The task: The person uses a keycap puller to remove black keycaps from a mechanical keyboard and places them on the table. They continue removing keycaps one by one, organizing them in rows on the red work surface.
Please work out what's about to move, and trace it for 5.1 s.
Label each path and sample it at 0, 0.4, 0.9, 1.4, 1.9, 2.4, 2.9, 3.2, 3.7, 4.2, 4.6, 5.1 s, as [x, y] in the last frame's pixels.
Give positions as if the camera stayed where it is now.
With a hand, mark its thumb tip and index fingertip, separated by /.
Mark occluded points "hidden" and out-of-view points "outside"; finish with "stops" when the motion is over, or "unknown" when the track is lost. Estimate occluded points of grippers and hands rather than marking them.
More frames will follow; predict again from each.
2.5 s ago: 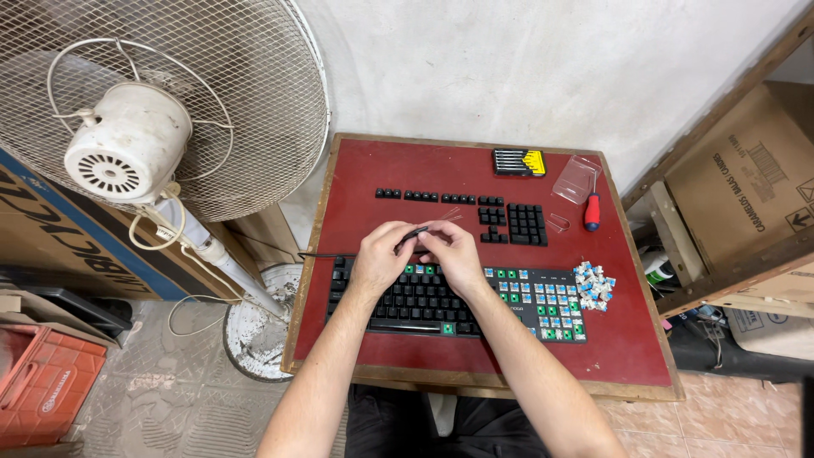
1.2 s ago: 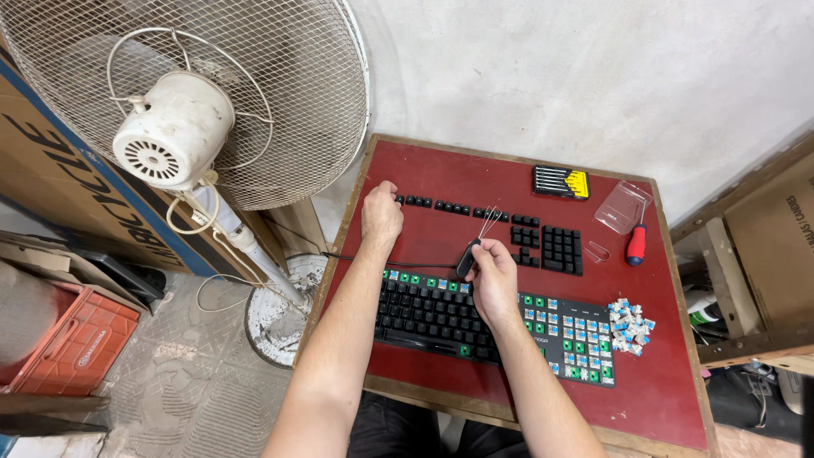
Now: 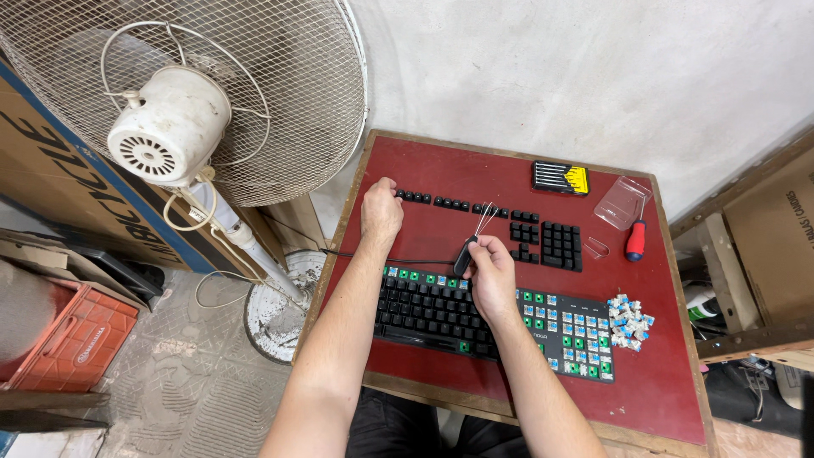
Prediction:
black wire keycap puller: [467, 253] [448, 251] [394, 221] [353, 217] [341, 227] [351, 237] [360, 224] [394, 226] [403, 214] [397, 216] [432, 233] [429, 232]
small black keycap: [359, 265] [359, 265] [359, 265] [359, 265] [359, 265] [359, 265] [372, 249] [427, 257] [447, 243] [456, 239] [456, 244] hidden
left hand: [399, 200]/[394, 187] [448, 230]/[442, 218] [400, 226]/[398, 216] [354, 214]/[352, 226] [350, 205]/[347, 211] [362, 220]/[360, 229] [368, 200]/[365, 208] [391, 199]/[388, 208] [399, 191]/[422, 196] [392, 196]/[420, 209] [458, 237]/[462, 233] [455, 237]/[457, 231]
right hand: [471, 245]/[468, 244] [459, 247]/[461, 246] [451, 249]/[448, 253] [452, 250]/[448, 254] [451, 249]/[448, 254] [450, 249]/[448, 254] [450, 248]/[446, 253] [427, 273]/[434, 248] [446, 252]/[445, 247] [453, 248]/[455, 245] [454, 249]/[455, 249] [457, 258]/[458, 252]

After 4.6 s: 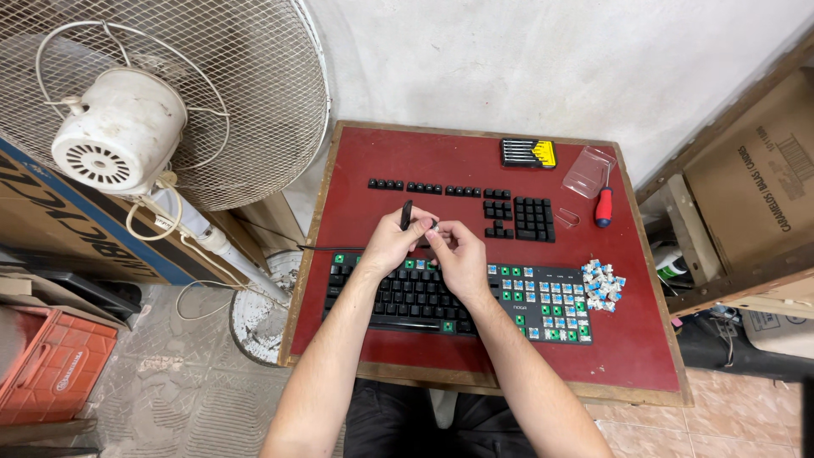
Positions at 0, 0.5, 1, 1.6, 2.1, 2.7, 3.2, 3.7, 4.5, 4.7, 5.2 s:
black wire keycap puller: [407, 216] [405, 216] [405, 214] [401, 211] [388, 210] [359, 184] [356, 179] [360, 175] [404, 182] [473, 226] [558, 260]
small black keycap: [431, 225] hidden hidden hidden hidden hidden hidden hidden [365, 181] stops
blue and white key switch: [432, 232] [437, 237] [579, 281] [606, 287] hidden hidden hidden hidden hidden hidden hidden
left hand: [432, 218]/[436, 214] [430, 219]/[432, 213] [429, 215]/[430, 213] [424, 207]/[427, 205] [415, 209]/[411, 201] [368, 194]/[358, 184] [359, 192]/[353, 182] [360, 187]/[357, 177] [395, 199]/[389, 177] [456, 245]/[461, 214] [477, 283]/[475, 258]
right hand: [430, 231]/[431, 230] [434, 239]/[434, 233] [572, 287]/[574, 274] [608, 294]/[610, 280] [440, 244]/[436, 239] [443, 243]/[438, 241] [440, 244]/[436, 244] [441, 245]/[436, 245] [465, 227]/[453, 225] [475, 225]/[469, 213] [550, 253]/[546, 245]

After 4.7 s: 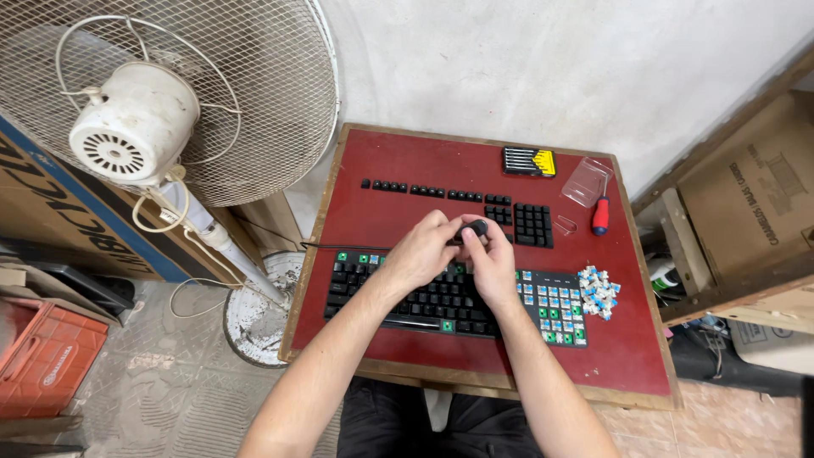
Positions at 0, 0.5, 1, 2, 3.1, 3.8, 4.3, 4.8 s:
black wire keycap puller: [472, 230] [554, 265] [535, 267] [508, 269] [523, 256] [528, 270] [521, 269] [524, 281]
wide black keycap: [489, 282] [489, 282] [489, 282] [489, 282] [489, 271] [458, 269] stops
left hand: [455, 248]/[461, 218] [474, 286]/[473, 262] [470, 288]/[469, 273] [471, 288]/[469, 274] [469, 292]/[470, 262] [463, 283]/[465, 266] [462, 279]/[462, 264] [464, 289]/[461, 270]
right hand: [474, 229]/[469, 217] [547, 258]/[543, 250] [524, 262]/[520, 257] [499, 267]/[502, 264] [511, 250]/[513, 246] [523, 259]/[516, 260] [516, 257]/[513, 260] [517, 266]/[515, 273]

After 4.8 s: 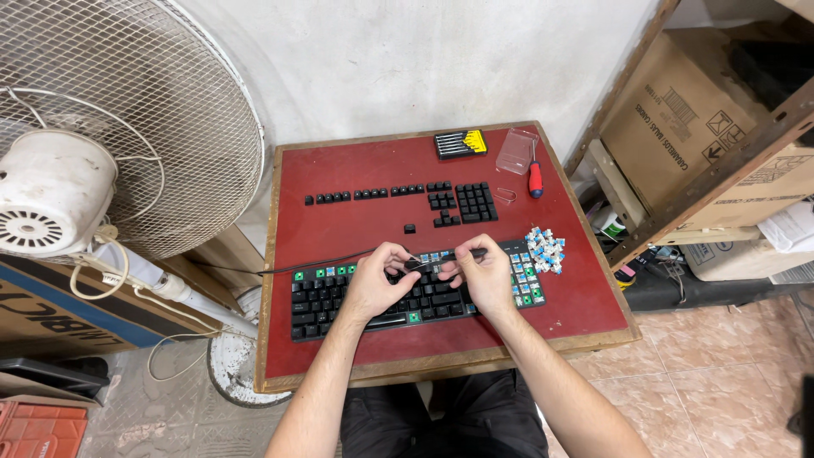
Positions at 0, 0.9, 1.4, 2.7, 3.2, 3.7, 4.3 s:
black wire keycap puller: [468, 256] [475, 252] [490, 248] stops
wide black keycap: [412, 263] [412, 260] [397, 245] [420, 198] stops
left hand: [416, 277]/[408, 260] [415, 274]/[419, 257] [404, 254]/[406, 230] [416, 203]/[414, 200] stops
right hand: [458, 243]/[459, 250] [470, 240]/[465, 243] [477, 240]/[480, 237] [480, 244]/[479, 243] stops

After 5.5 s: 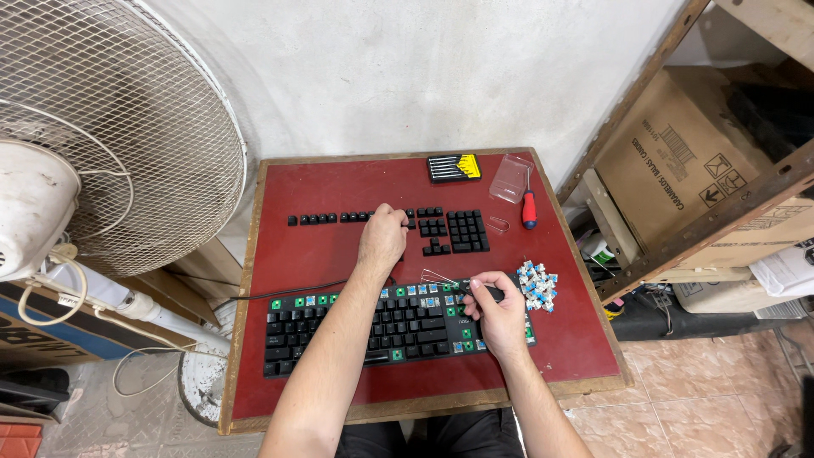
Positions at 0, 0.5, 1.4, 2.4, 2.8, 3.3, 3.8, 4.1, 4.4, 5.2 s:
black wire keycap puller: [482, 289] [483, 289] [475, 287] [427, 280] [451, 250] [447, 253] [459, 250] [428, 256] [419, 261] [437, 263]
small black keycap: hidden hidden [410, 300] [416, 278] [418, 269] [406, 272] [401, 263] [401, 267] [392, 271] [397, 278]
left hand: [406, 229]/[404, 226] [406, 229]/[404, 225] [396, 255]/[392, 251] [389, 263]/[387, 266] [390, 271]/[391, 268] [402, 285]/[402, 265] [398, 278]/[395, 263] [396, 279]/[396, 263] [396, 280]/[398, 267] [405, 285]/[407, 273]
right hand: [473, 281]/[472, 279] [474, 281]/[473, 278] [459, 287]/[466, 274] [416, 277]/[418, 280] [438, 241]/[437, 246] [437, 242]/[433, 249] [427, 252]/[439, 253] [413, 260]/[423, 266] [400, 274]/[416, 278] [417, 278]/[428, 268]

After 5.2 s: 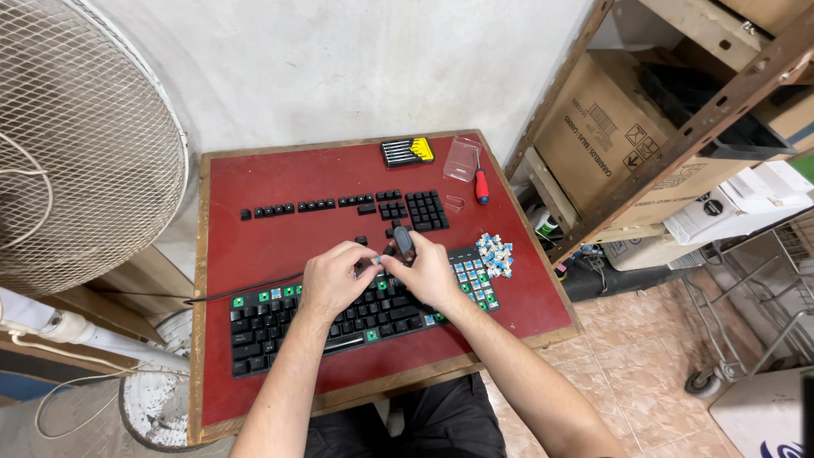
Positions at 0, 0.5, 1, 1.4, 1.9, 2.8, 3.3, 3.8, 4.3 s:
black wire keycap puller: [403, 243] [461, 246] [497, 237] [435, 245] [382, 251] [426, 228] stops
small black keycap: [364, 263] [360, 266] [357, 265] [359, 263] [356, 260] [350, 215] stops
blue and white key switch: [376, 261] [436, 255] [485, 251] hidden hidden hidden hidden hidden hidden
left hand: [374, 268]/[375, 256] [374, 262]/[370, 264] [373, 261]/[367, 267] [376, 262]/[369, 261] [373, 263]/[370, 251] [347, 219]/[349, 212] stops
right hand: [385, 259]/[395, 249] [443, 257]/[451, 247] [492, 253]/[502, 243] [426, 258]/[433, 244] [372, 272]/[377, 255] [410, 231]/[409, 232] stops

